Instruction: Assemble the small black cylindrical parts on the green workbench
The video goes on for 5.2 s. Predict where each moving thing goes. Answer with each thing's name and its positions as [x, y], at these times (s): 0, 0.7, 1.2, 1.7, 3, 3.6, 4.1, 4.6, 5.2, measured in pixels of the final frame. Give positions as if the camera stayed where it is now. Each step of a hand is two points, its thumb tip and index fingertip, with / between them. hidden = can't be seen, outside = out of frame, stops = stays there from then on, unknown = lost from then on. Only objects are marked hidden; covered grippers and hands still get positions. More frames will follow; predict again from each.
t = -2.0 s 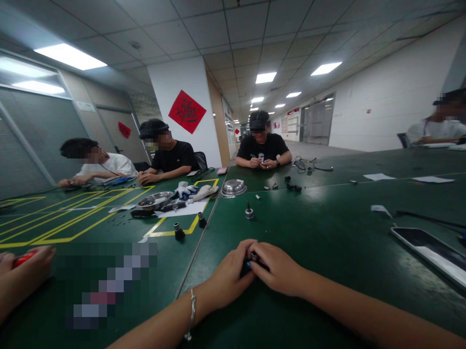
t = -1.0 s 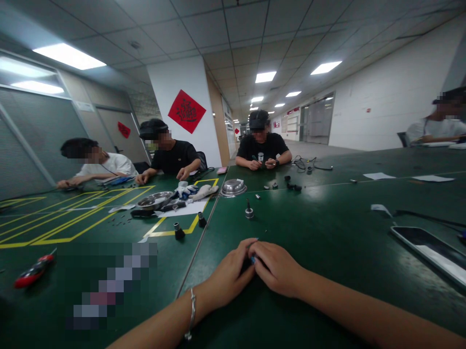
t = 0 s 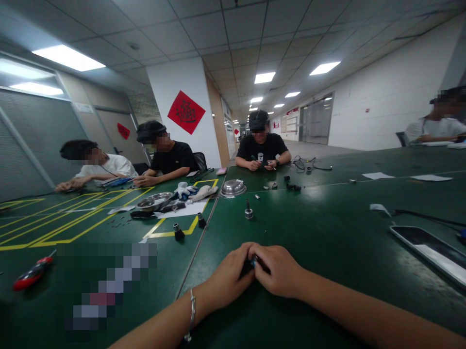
black cylindrical part with metal tip: [253, 261] [253, 261] [252, 262] [253, 262] [247, 261] [247, 257] [221, 236] [202, 225] [205, 227]
left hand: [255, 273]/[261, 257] [255, 273]/[262, 255] [254, 276]/[261, 255] [254, 276]/[261, 255] [253, 269]/[256, 240] [250, 266]/[254, 238] [220, 237]/[222, 233] [203, 227]/[202, 226] [206, 225]/[203, 226]
right hand: [256, 267]/[249, 263] [257, 271]/[250, 265] [256, 270]/[249, 265] [255, 270]/[249, 264] [252, 263]/[247, 263] [251, 263]/[247, 246] [255, 255]/[249, 237] [255, 257]/[247, 241] [256, 257]/[247, 244]

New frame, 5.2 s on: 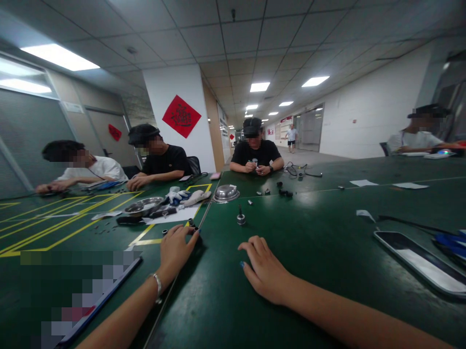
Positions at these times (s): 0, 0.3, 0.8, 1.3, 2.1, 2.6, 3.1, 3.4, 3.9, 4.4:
black cylindrical part with metal tip: [165, 234] [165, 234] [165, 234] [165, 234] [165, 235] [165, 235] [171, 233] [179, 238] [225, 259] [231, 259]
left hand: [197, 232]/[195, 233] [197, 231]/[195, 233] [196, 232]/[198, 234] [197, 232]/[198, 232] [190, 232]/[187, 229] [171, 233]/[160, 229] [175, 231]/[177, 233] [184, 236]/[183, 241] [229, 268]/[231, 241] [233, 271]/[241, 247]
right hand: [247, 265]/[238, 251] [246, 265]/[237, 253] [246, 266]/[238, 254] [245, 266]/[237, 256] [246, 267]/[238, 258] [245, 268]/[237, 259] [246, 269]/[238, 261] [246, 270]/[238, 263] [246, 267]/[237, 248] [245, 268]/[238, 256]

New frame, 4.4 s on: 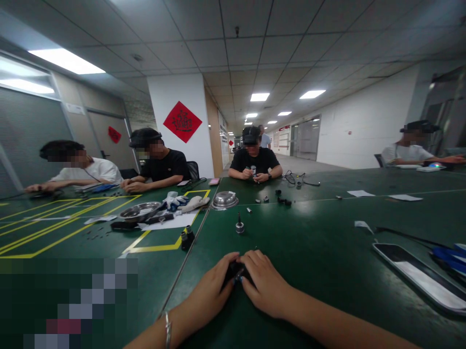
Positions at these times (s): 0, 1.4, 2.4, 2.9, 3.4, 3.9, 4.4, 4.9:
black cylindrical part with metal tip: [236, 271] [236, 268] [230, 280] [230, 282] [231, 281] [230, 278] [236, 286] [231, 287]
left hand: [232, 282]/[240, 257] [228, 269]/[235, 265] [238, 289]/[242, 278] [237, 290]/[243, 282] [239, 288]/[243, 282] [240, 288]/[242, 280] [241, 291]/[245, 281] [238, 294]/[243, 286]
right hand: [244, 280]/[237, 267] [248, 272]/[242, 267] [243, 278]/[235, 277] [241, 285]/[230, 281] [240, 284]/[231, 278] [241, 282]/[232, 275] [245, 284]/[236, 278] [243, 288]/[233, 283]

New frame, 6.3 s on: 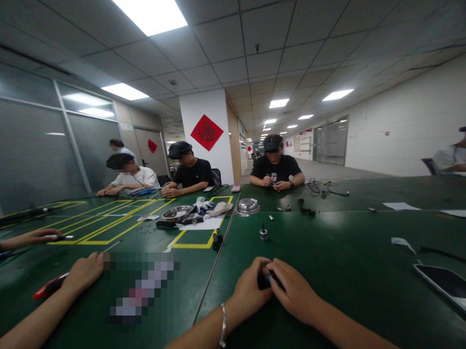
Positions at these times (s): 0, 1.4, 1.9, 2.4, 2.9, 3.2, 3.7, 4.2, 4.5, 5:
black cylindrical part with metal tip: [216, 242] [216, 242] [216, 242] [216, 242] [219, 237] [220, 235] [231, 234] [231, 234] [231, 234] [237, 236]
black cylindrical part with metal tip: [265, 278] [268, 275] [241, 268] [202, 235] stops
left hand: [272, 292]/[272, 267] [273, 285]/[275, 264] [239, 275]/[248, 271] [203, 238]/[199, 229] [218, 231]/[216, 227] [221, 235]/[218, 234] [218, 233]/[216, 227] [210, 234]/[209, 227] [211, 229]/[206, 216] [236, 238]/[239, 238]
right hand: [272, 281]/[266, 280] [273, 278]/[266, 274] [275, 272]/[272, 256] [273, 277]/[266, 267] [273, 278]/[265, 269] [273, 280]/[266, 273] [275, 282]/[267, 279] stops

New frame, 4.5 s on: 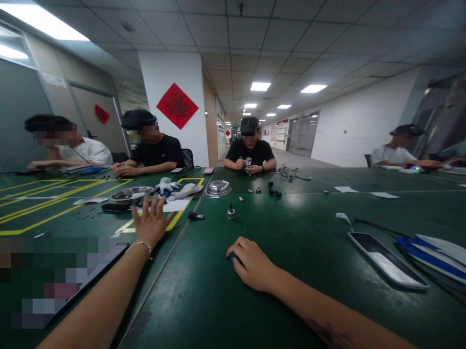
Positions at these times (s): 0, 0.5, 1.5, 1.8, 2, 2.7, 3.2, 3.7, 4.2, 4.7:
black cylindrical part with metal tip: [195, 216] [202, 219] [228, 253] [224, 250] [228, 251] [230, 259] [231, 257] [232, 258] [232, 253] [230, 259]
left hand: [171, 212]/[165, 198] [200, 221]/[204, 221] [232, 257]/[234, 251] [231, 250]/[232, 242] [231, 250]/[234, 246] [235, 266]/[239, 254] [236, 267]/[241, 249] [234, 265]/[240, 247] [233, 264]/[235, 234] [233, 265]/[247, 247]
right hand: [236, 261]/[227, 257] [235, 262]/[226, 258] [241, 252]/[240, 241] [249, 257]/[251, 253] [241, 258]/[239, 255] [235, 259]/[227, 253] [235, 256]/[229, 251] [236, 257]/[226, 253] [235, 256]/[232, 237] [238, 254]/[237, 232]

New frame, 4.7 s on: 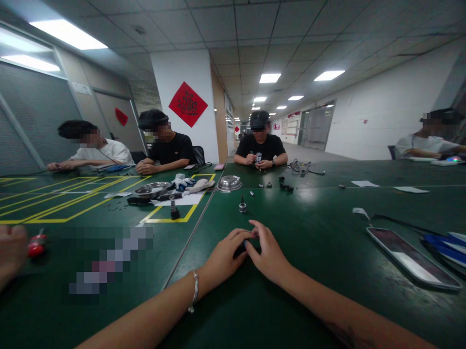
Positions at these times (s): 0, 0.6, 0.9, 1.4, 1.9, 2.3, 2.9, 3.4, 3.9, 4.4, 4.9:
black cylindrical part with metal tip: [242, 248] [245, 243] [213, 219] [185, 213] stops
small metal sleeve: hidden hidden hidden hidden hidden hidden [198, 215] [224, 209] [228, 199] [229, 189] [229, 192]
left hand: [245, 254]/[258, 237] [244, 250]/[254, 234] [212, 220]/[218, 210] [181, 211]/[167, 200] [179, 212]/[171, 212] [181, 213]/[177, 211] [198, 219]/[196, 216] [214, 224]/[213, 208] [227, 211]/[226, 201] [232, 197]/[227, 187] [231, 196]/[228, 193]
right hand: [249, 243]/[248, 223] [248, 240]/[249, 222] [249, 237]/[248, 223] [247, 240]/[245, 227] [245, 245]/[243, 230] [244, 248]/[241, 235] [247, 255]/[240, 235] [246, 254]/[241, 235] [246, 254]/[240, 236] stops

